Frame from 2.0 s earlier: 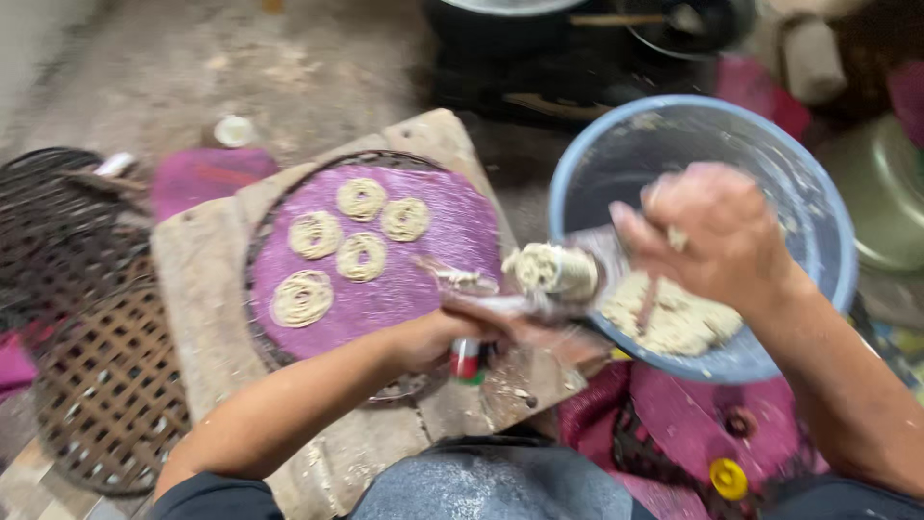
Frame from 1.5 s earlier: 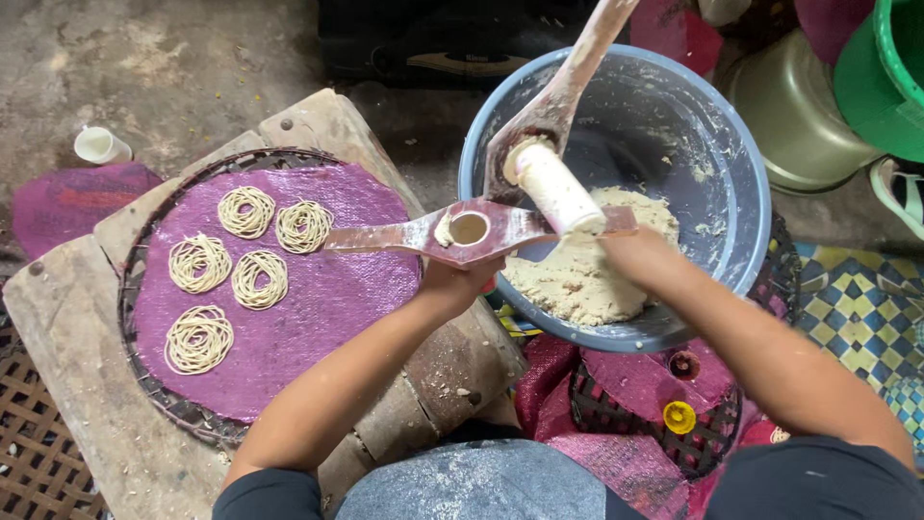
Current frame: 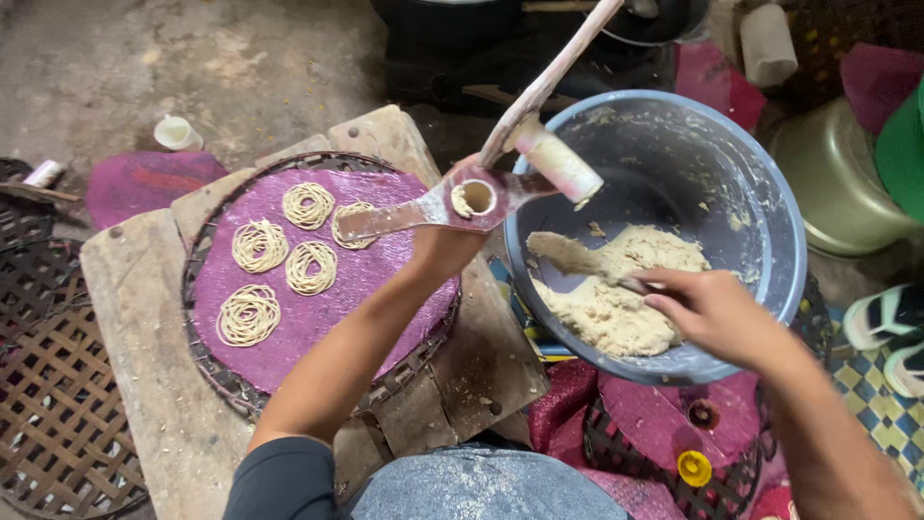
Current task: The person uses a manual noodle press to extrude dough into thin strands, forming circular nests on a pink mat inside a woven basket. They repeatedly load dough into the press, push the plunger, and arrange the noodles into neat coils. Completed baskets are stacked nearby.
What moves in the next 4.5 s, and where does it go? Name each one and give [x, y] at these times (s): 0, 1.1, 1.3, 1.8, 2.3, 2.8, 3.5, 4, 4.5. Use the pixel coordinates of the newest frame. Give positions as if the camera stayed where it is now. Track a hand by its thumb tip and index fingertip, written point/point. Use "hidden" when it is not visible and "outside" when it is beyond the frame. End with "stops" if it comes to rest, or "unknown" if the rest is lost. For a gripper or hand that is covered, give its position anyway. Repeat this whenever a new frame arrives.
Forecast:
wooden hinged noodle press: [484, 188] [373, 289] [341, 289] [305, 284] [322, 292] [278, 269] [307, 228] [444, 331] [373, 404]
wooden dough spatula: [606, 270] [401, 297] [413, 285] [418, 263] [387, 280] [377, 260] [394, 294] [612, 285] [612, 285]
left hand: [506, 206]/[491, 171] [393, 309]/[369, 261] [360, 292]/[334, 256] [328, 294]/[290, 251] [345, 304]/[315, 257] [306, 253]/[282, 246] [330, 252]/[231, 201] [442, 372]/[457, 341] [405, 414]/[390, 381]
right hand: [649, 303]/[635, 280] [416, 312]/[399, 283] [448, 312]/[424, 281] [493, 280]/[468, 266] [433, 290]/[399, 259] [401, 272]/[386, 250] [426, 316]/[404, 288] [545, 345]/[547, 218] [404, 419]/[387, 414]

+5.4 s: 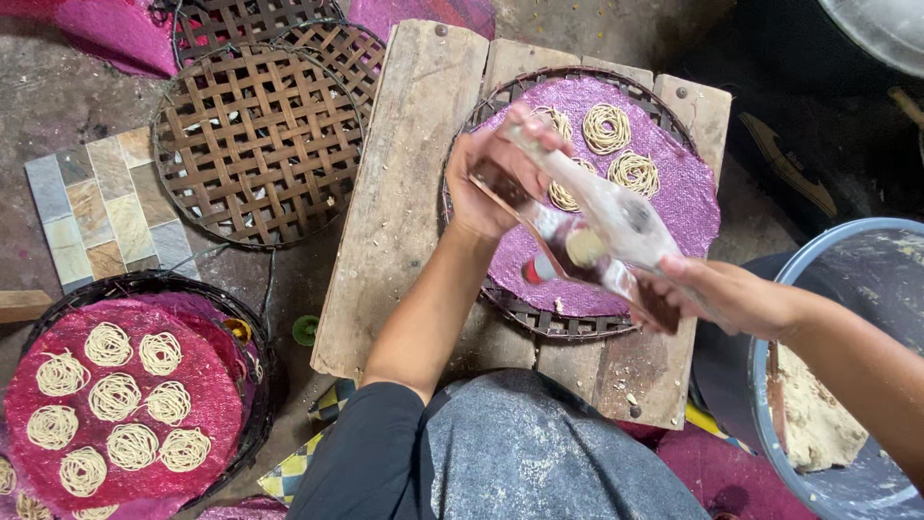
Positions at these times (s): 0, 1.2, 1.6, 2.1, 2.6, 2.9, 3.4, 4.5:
wooden hinged noodle press: [595, 238] [594, 201] [600, 186] [641, 252] [649, 230] [634, 240] [659, 222] [678, 217]
left hand: [482, 131]/[516, 132] [487, 98]/[540, 102] [512, 193]/[520, 172] [541, 132]/[575, 159] [550, 140]/[570, 152] [538, 145]/[555, 156] [595, 188]/[591, 192] [591, 99]/[615, 129]
right hand: [668, 257]/[631, 299] [641, 231]/[627, 244] [643, 229]/[630, 243] [693, 272]/[672, 328] [689, 260]/[687, 303] [670, 263]/[668, 315] [699, 258]/[676, 281] [710, 244]/[692, 280]

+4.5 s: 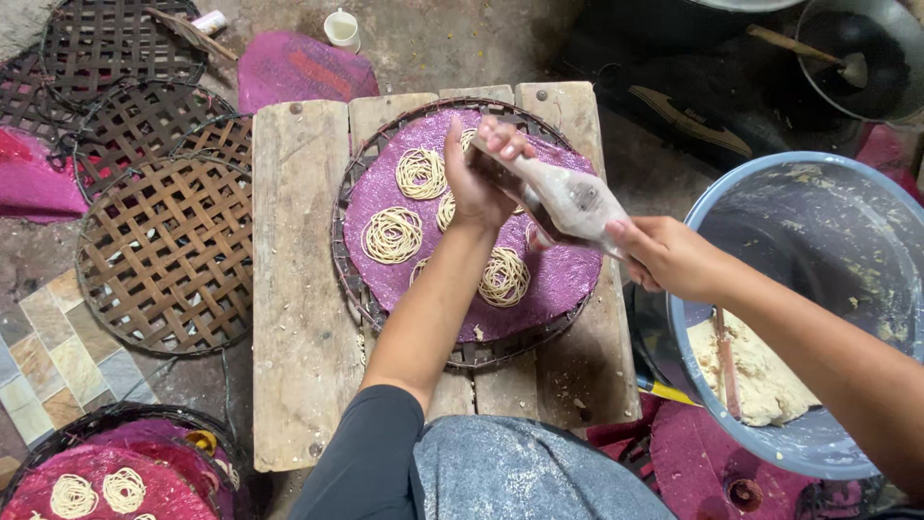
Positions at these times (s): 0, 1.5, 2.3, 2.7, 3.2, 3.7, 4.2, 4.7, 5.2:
wooden hinged noodle press: [572, 202] [646, 155] [732, 238] [612, 223] [571, 244] [566, 228] [570, 219] [580, 218] [619, 225]
dark round woven tray: [466, 231] [466, 231] [454, 195] [450, 201] [446, 212] stops
round light purple mat: [474, 225] [474, 225] [461, 194] [457, 203] [452, 215] stops
left hand: [453, 117]/[485, 138] [471, 231]/[488, 201] [333, 224]/[311, 198] [353, 150]/[340, 120] [452, 155]/[477, 187] [443, 163]/[470, 187] [453, 155]/[471, 170] [507, 209]/[530, 212] [521, 276]/[542, 251]
right hand: [608, 220]/[611, 257] [687, 201]/[656, 220] [742, 315]/[667, 296] [661, 275]/[604, 288] [629, 253]/[627, 294] [608, 244]/[617, 249] [617, 230]/[624, 242] [624, 239]/[635, 259] [674, 276]/[628, 266]

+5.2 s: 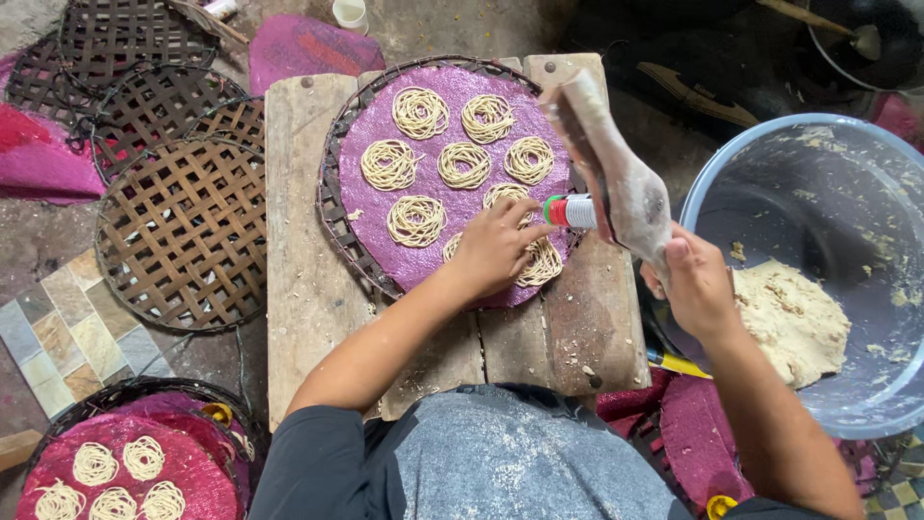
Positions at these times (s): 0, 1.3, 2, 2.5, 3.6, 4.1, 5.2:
wooden hinged noodle press: [625, 195] [449, 373] [378, 366] [335, 355] [319, 316] [423, 251] [531, 234]
round bright pink mat: [707, 441] [753, 486] outside [669, 189] [463, 175] [449, 180] [449, 180]
left hand: [527, 253]/[548, 227] [494, 384]/[494, 354] [432, 371]/[425, 347] [387, 347]/[372, 329] [358, 306]/[342, 290] [438, 283]/[445, 263] [512, 274]/[522, 268]
right hand: [681, 243]/[634, 238] [665, 425]/[710, 418] outside [591, 135]/[597, 107] [550, 117]/[575, 100] [462, 305]/[474, 254] [675, 173]/[672, 149]

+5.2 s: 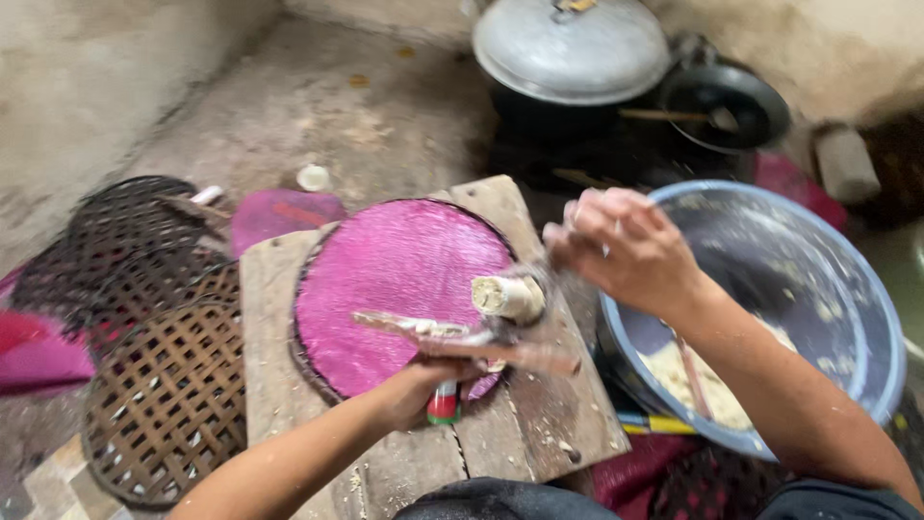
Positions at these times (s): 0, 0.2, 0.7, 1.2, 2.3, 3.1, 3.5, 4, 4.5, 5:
wooden hinged noodle press: [484, 329] [504, 307] [606, 315] [653, 339] [478, 302] [414, 306] [388, 305] [362, 273] [380, 260] [438, 286]
wooden dough spatula: [692, 376] [692, 376] [727, 354] hidden [533, 290] [454, 292] [449, 300] [402, 295] [429, 294] [696, 301]
left hand: [481, 370]/[492, 363] [510, 345]/[506, 333] [622, 352]/[614, 357] [679, 359]/[673, 312] [489, 319]/[479, 275] [436, 329]/[426, 294] [406, 316]/[395, 293] [372, 289]/[333, 257] [383, 269]/[323, 235] [449, 335]/[456, 322]
right hand: [574, 257]/[561, 241] [671, 295]/[675, 266] [741, 379]/[723, 359] [727, 388]/[722, 378] [534, 309]/[530, 297] [455, 303]/[434, 286] [438, 307]/[427, 286] [424, 317]/[397, 292] [454, 317]/[436, 294] [680, 253]/[757, 208]

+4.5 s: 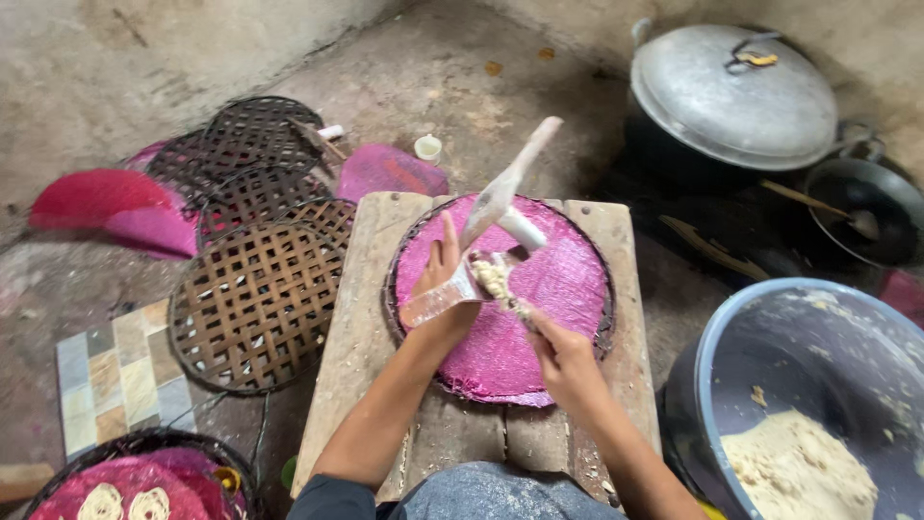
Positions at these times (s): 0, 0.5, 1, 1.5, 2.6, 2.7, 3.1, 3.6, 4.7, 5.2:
wooden hinged noodle press: [485, 260] [530, 304] [508, 414] [504, 363] [516, 298] [501, 297] [515, 288] [527, 284] [467, 250] [465, 239]
wooden dough spatula: [520, 308] [804, 418] [653, 426] stops
left hand: [484, 270]/[443, 220] [526, 354]/[535, 343] [524, 450]/[517, 408] [510, 402]/[521, 367] [404, 232]/[427, 236] [387, 233]/[413, 235] [402, 225]/[425, 226] [463, 304]/[467, 284] [348, 203]/[382, 207] [348, 198]/[379, 198]
right hand: [535, 338]/[526, 311] [815, 371]/outside [593, 446]/[599, 420] [561, 398]/[521, 338] [558, 306]/[580, 355] [547, 309]/[567, 358] [559, 302]/[579, 318] [562, 300]/[563, 308] [503, 253]/[531, 290] [502, 246]/[518, 255]

